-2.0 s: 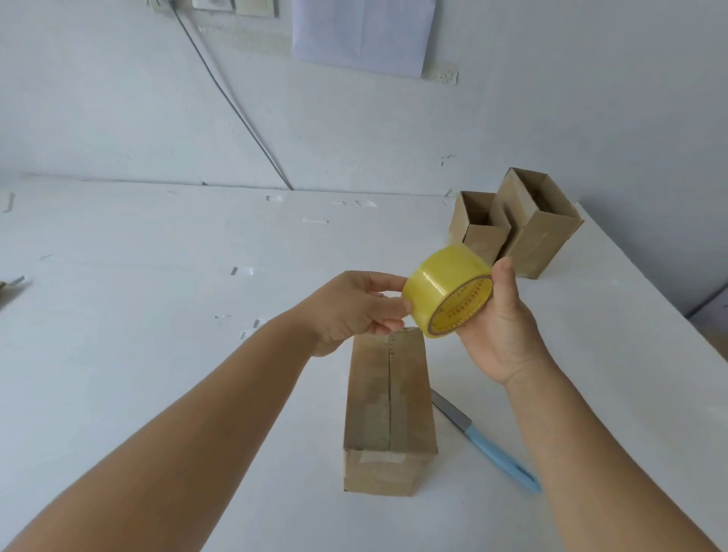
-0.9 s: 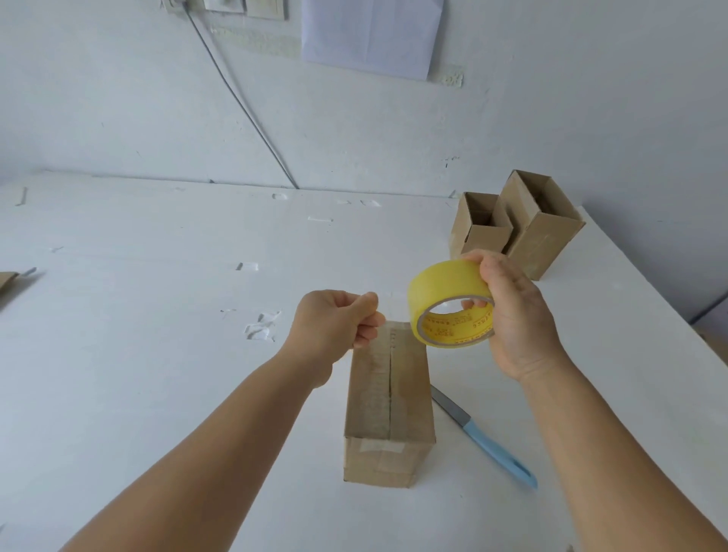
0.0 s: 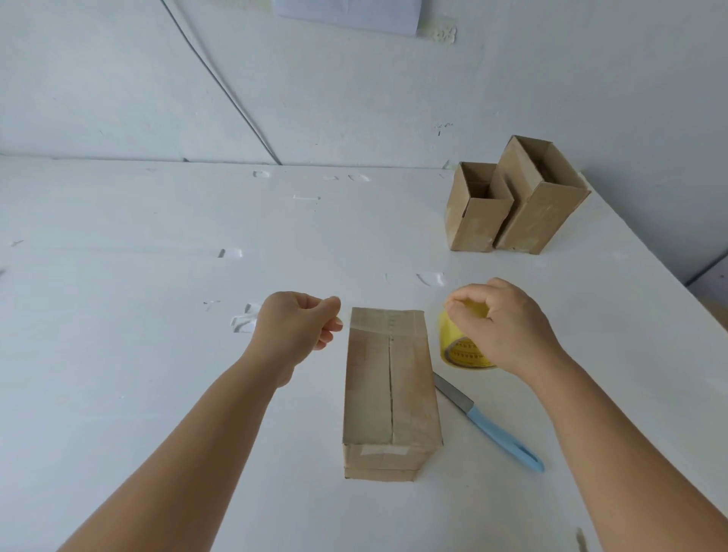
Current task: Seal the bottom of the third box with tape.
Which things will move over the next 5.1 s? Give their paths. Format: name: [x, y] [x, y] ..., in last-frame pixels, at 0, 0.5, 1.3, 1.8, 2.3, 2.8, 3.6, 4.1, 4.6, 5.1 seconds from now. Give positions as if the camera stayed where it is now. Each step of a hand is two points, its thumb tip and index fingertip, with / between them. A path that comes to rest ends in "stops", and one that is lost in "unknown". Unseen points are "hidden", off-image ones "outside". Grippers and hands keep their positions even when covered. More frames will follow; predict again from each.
yellow tape roll: [466, 336] [453, 350] [445, 360] [448, 362] [449, 351] [476, 346] [493, 329] [487, 331] [484, 329] [488, 333]
knife with blue handle: [485, 422] [485, 422] [485, 422] [485, 422] [485, 422] [485, 422] [485, 422] [486, 412] [525, 408] [500, 378]
narrow taped cardboard box: [390, 394] [390, 394] [377, 398] [382, 415] [385, 415] [417, 415] stops
left hand: [331, 300]/[335, 320] [338, 317]/[342, 334] [362, 323]/[366, 300] [436, 323]/[438, 300] [412, 320]/[416, 310] [422, 329]/[432, 306] [464, 335]/[471, 333] [465, 329]/[465, 325] stops
right hand: [451, 299]/[441, 304] [438, 315]/[430, 318] [436, 321]/[427, 323] [437, 322]/[432, 321] [454, 313]/[459, 331] [463, 318]/[475, 324] [474, 367]/[536, 327] [485, 398]/[466, 372] [517, 404]/[491, 376] [501, 377]/[468, 343]

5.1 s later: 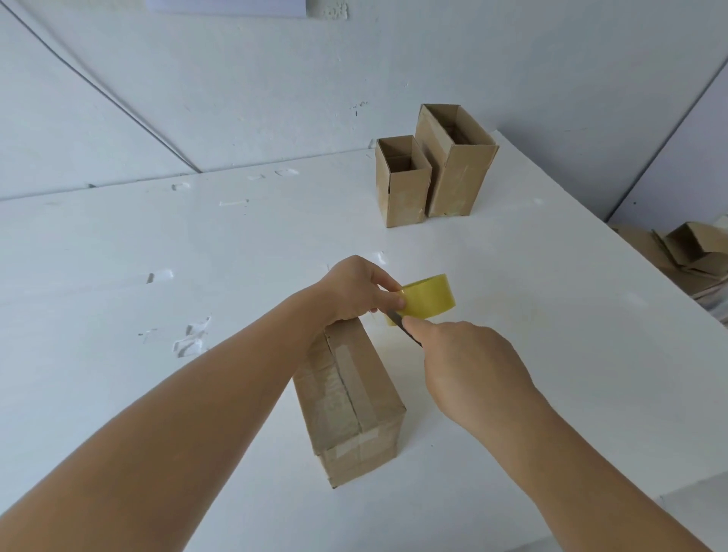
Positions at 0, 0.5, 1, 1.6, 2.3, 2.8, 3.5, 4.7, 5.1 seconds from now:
yellow tape roll: [422, 299] [430, 278] [428, 279] [405, 242] [382, 200] [364, 270] [366, 290] [398, 332] [404, 342]
knife with blue handle: [419, 339] [409, 363] [417, 371] [428, 381] stops
narrow taped cardboard box: [350, 398] [350, 398] [350, 398] [341, 391] [324, 360] stops
left hand: [405, 302]/[403, 295] [408, 294]/[408, 285] [407, 296]/[403, 289] [388, 263]/[389, 261] [362, 229]/[366, 226] [324, 297]/[339, 278] [307, 320]/[310, 327] [270, 355]/[268, 355] [292, 358]/[292, 367]
right hand: [434, 338]/[401, 313] [408, 373]/[388, 334] [369, 312]/[362, 322] [358, 322]/[366, 335] [328, 311]/[327, 289] [398, 222]/[361, 228] [387, 226]/[376, 246] [376, 297]/[384, 309] [378, 308]/[388, 320]

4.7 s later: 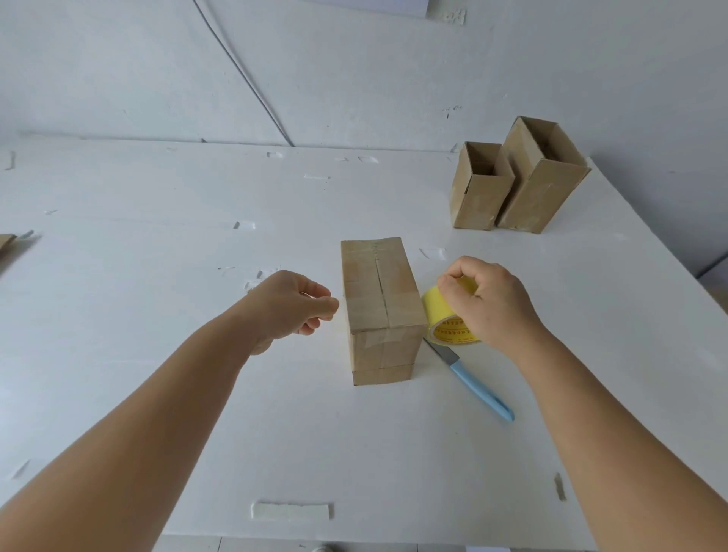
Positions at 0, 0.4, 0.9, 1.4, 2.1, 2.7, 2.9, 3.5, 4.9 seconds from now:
yellow tape roll: [453, 313] [455, 325] [452, 324] [452, 327] [455, 321] [472, 332] [474, 327] [493, 304] [490, 303]
knife with blue handle: [465, 377] [465, 377] [465, 377] [465, 377] [465, 377] [465, 377] [465, 377] [465, 377] [514, 354]
left hand: [334, 304]/[332, 305] [350, 313]/[348, 321] [326, 314]/[320, 304] [403, 332]/[365, 274] [435, 326]/[435, 289] [456, 312]/[461, 288] [463, 321]/[467, 316] [466, 310]/[470, 303] [466, 309]/[469, 301]
right hand: [440, 277]/[444, 289] [438, 289]/[445, 302] [436, 285]/[442, 300] [434, 286]/[443, 303] [460, 285]/[463, 299] [476, 290]/[478, 311] [480, 284]/[481, 292] [460, 373]/[475, 351] [522, 345]/[490, 302]

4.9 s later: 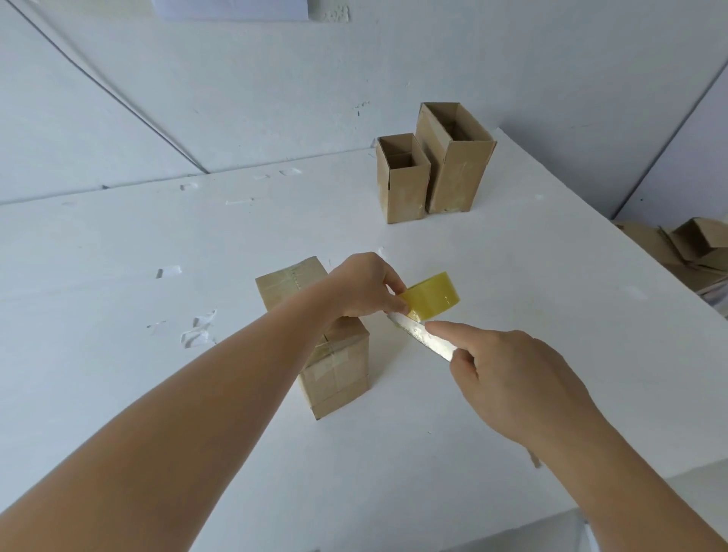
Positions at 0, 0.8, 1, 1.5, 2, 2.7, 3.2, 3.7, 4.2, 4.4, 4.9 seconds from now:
yellow tape roll: [429, 297] [424, 280] [421, 279] [412, 245] [399, 238] [428, 239] [433, 266] [459, 315] [464, 336] stops
knife with blue handle: [452, 353] [423, 363] [424, 363] [430, 373] stops
narrow taped cardboard box: [321, 339] [321, 339] [321, 339] [319, 342] [323, 348] [323, 348] [323, 348] [322, 353] [322, 354] [322, 352] [318, 276]
left hand: [408, 309]/[410, 299] [408, 295]/[409, 292] [406, 294]/[406, 291] [401, 270]/[401, 265] [391, 263]/[389, 255] [412, 275]/[418, 251] [426, 279]/[399, 265] [366, 346]/[336, 305] [339, 373]/[323, 317] [334, 364]/[288, 311] [301, 343]/[274, 283]
right hand: [461, 338]/[422, 302] [423, 372]/[397, 338] [399, 339]/[393, 338] [364, 314]/[365, 331] [380, 317]/[370, 315] [423, 242]/[437, 275] [430, 255]/[452, 288] [452, 323]/[456, 332] [331, 373]/[331, 299] [354, 368]/[351, 362] [328, 322]/[327, 303]

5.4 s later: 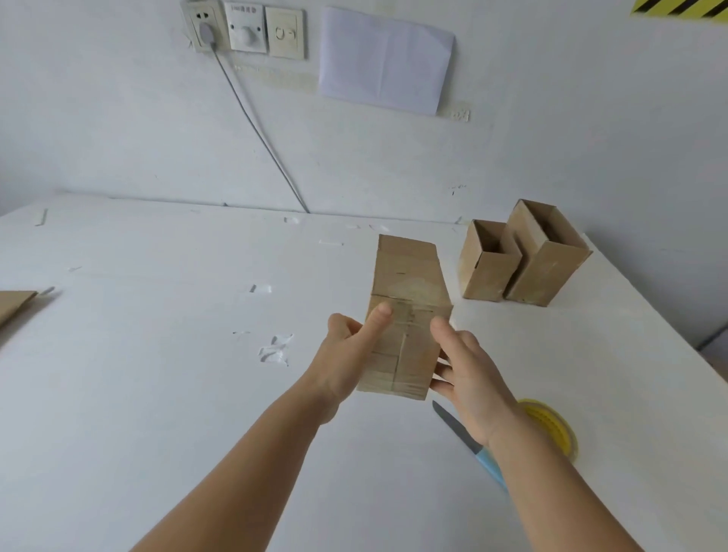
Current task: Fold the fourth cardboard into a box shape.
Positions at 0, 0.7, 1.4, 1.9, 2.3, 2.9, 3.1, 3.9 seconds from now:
narrow taped cardboard box: [405, 318] [431, 283] [435, 266] [437, 257] stops
left hand: [391, 303]/[376, 329] [420, 319]/[423, 298] [420, 291]/[426, 288] [426, 278]/[428, 283] [411, 319]/[407, 306] [176, 431]/[174, 395] [10, 497]/[18, 449] outside
right hand: [426, 311]/[419, 334] [434, 319]/[436, 296] [458, 305]/[458, 291] [454, 301]/[461, 281] [440, 326]/[440, 302] [205, 440]/[226, 386] [61, 495]/[100, 423] outside

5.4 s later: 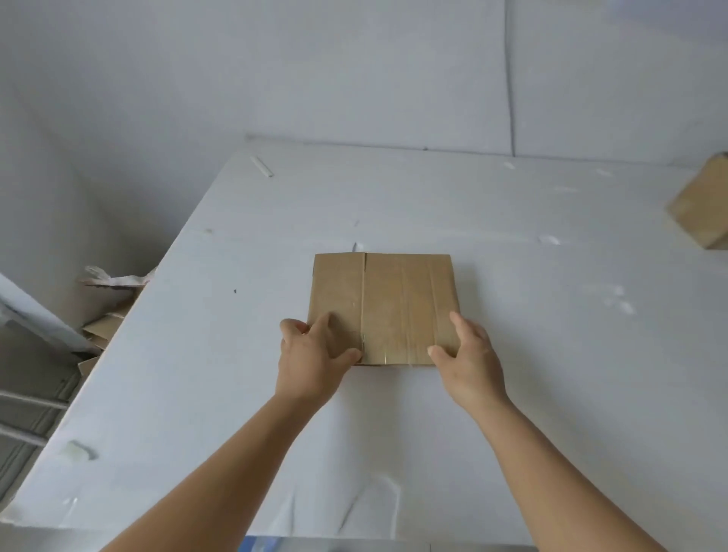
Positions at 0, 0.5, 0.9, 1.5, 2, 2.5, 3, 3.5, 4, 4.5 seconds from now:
foldable brown cardboard carton: [383, 308] [649, 392] outside outside outside outside outside outside outside outside
left hand: [355, 348]/[331, 313] [625, 435]/[586, 380] outside outside outside outside outside outside outside outside
right hand: [434, 342]/[455, 307] outside outside outside outside outside outside outside outside outside

